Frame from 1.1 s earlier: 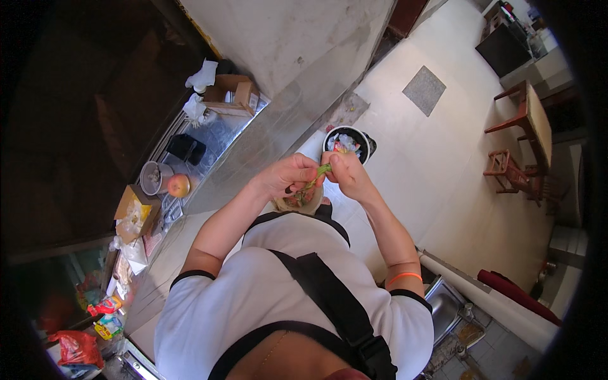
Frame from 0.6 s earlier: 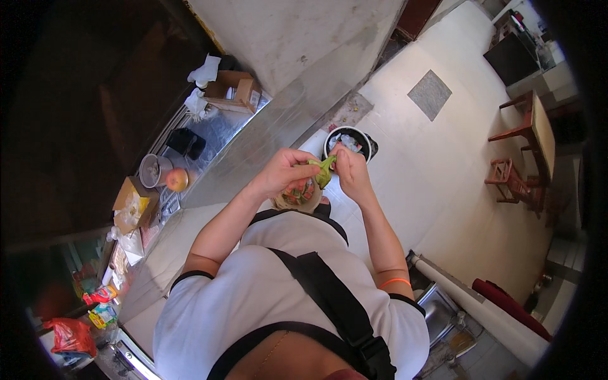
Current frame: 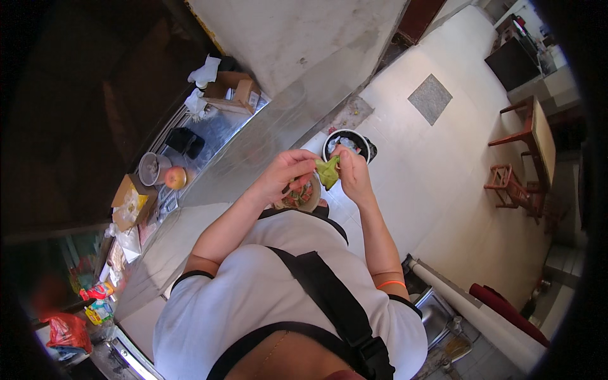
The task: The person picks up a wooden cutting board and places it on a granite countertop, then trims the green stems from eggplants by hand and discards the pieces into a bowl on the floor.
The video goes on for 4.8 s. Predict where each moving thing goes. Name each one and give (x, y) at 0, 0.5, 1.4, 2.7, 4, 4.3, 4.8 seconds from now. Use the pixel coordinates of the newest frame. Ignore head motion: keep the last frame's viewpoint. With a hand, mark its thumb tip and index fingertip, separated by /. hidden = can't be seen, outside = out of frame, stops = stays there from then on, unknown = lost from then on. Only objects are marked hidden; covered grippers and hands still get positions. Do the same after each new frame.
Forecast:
green vegetable stem with leafy end: (326, 170) (338, 173) (338, 166) (335, 167) (354, 161) (352, 157) (343, 163)
left hand: (311, 161)/(321, 166) (323, 162)/(329, 169) (339, 178)/(342, 163) (338, 164)/(336, 165) (359, 165)/(360, 157) (355, 161)/(355, 153) (349, 168)/(349, 159)
right hand: (343, 151)/(332, 165) (343, 155)/(332, 163) (347, 169)/(345, 174) (346, 174)/(344, 171) (363, 160)/(364, 164) (361, 159)/(364, 163) (356, 161)/(359, 165)

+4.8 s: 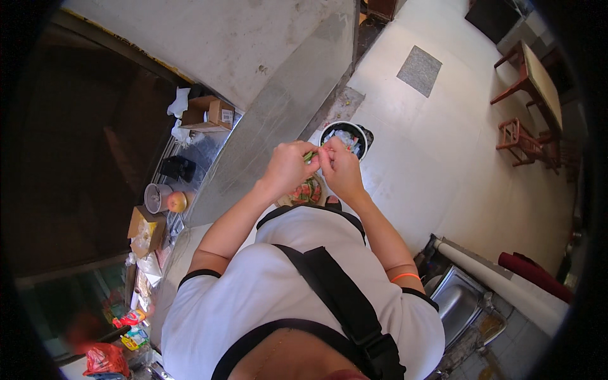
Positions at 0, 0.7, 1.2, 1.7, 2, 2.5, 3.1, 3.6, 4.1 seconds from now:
green vegetable stem with leafy end: (310, 156) (314, 155) (315, 141) (314, 143) (307, 140) (274, 129) (263, 147) (278, 169) (250, 183)
left hand: (317, 158)/(316, 150) (319, 161)/(321, 160) (310, 141)/(317, 137) (317, 152)/(320, 147) (305, 138)/(312, 137) (269, 129)/(274, 123) (262, 146)/(262, 143) (284, 165)/(284, 165) (246, 172)/(255, 170)
right hand: (322, 150)/(327, 154) (324, 159)/(324, 157) (333, 156)/(336, 155) (322, 150)/(327, 150) (325, 148)/(326, 149) (348, 136)/(344, 140) (342, 121)/(337, 124) (289, 171)/(291, 169) (314, 170)/(312, 169)

